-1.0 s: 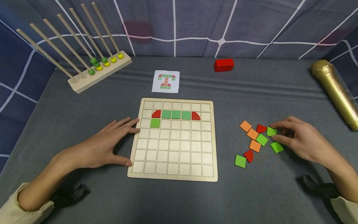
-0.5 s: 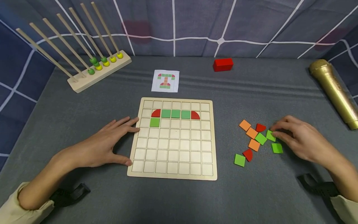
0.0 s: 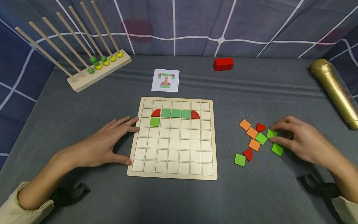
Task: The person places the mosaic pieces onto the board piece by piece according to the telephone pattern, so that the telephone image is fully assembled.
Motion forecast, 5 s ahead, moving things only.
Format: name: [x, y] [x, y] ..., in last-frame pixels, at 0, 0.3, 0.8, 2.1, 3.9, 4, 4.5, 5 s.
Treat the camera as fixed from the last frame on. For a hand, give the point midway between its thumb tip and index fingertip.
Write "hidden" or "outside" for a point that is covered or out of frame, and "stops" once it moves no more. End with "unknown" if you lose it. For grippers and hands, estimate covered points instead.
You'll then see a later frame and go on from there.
green square tile: [272, 134] [270, 131] [238, 120] [196, 124] stops
right hand: [272, 136] [269, 133] [237, 123] [196, 125] [254, 136] [253, 136] [246, 137] [247, 137]

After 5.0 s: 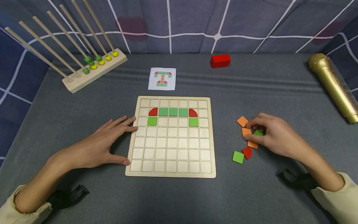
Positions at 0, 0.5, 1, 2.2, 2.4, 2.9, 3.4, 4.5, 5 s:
orange square tile: [247, 133] [243, 128] [218, 125] [172, 122] stops
right hand: [245, 135] [242, 133] [215, 128] [170, 124] [171, 123] [178, 123] [221, 119] [242, 124] [243, 126]

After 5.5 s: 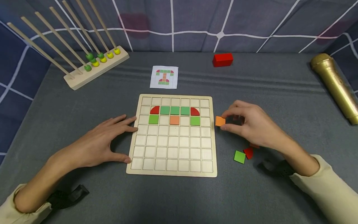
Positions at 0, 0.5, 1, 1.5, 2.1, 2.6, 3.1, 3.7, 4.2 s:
orange square tile: [220, 121] [181, 128] [173, 129] stops
right hand: [221, 125] [181, 131] [173, 132] [174, 132] [204, 137] [251, 146] [255, 147] [255, 148] [253, 146]

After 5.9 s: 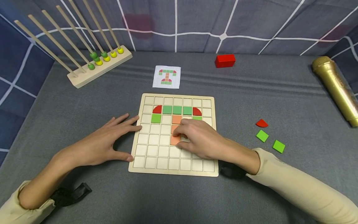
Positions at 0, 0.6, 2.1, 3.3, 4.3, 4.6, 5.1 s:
red quarter-circle tile: [262, 124] [262, 124] [261, 122] [249, 125] [192, 132] [189, 139] [185, 140]
right hand: [174, 143] [182, 141] [260, 124] [249, 127] [193, 135] [187, 141] [184, 142]

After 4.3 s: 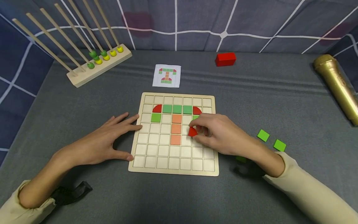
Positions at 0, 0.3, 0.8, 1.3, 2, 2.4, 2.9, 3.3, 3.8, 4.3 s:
red quarter-circle tile: [192, 132] [189, 139] [186, 140] stops
right hand: [193, 134] [187, 141] [184, 141] [185, 142] [212, 145] [245, 155] [248, 156] [245, 154] [243, 155] [242, 154]

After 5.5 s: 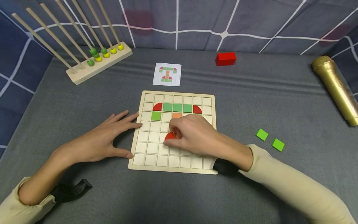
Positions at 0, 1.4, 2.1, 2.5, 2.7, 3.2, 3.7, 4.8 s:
green square tile: [239, 155] [239, 155] [239, 155] [239, 155] [239, 155] [236, 154] [236, 154] [167, 150]
right hand: [169, 142] [168, 139] [168, 141] [189, 144] [213, 144] [235, 156] [235, 157] [165, 152]

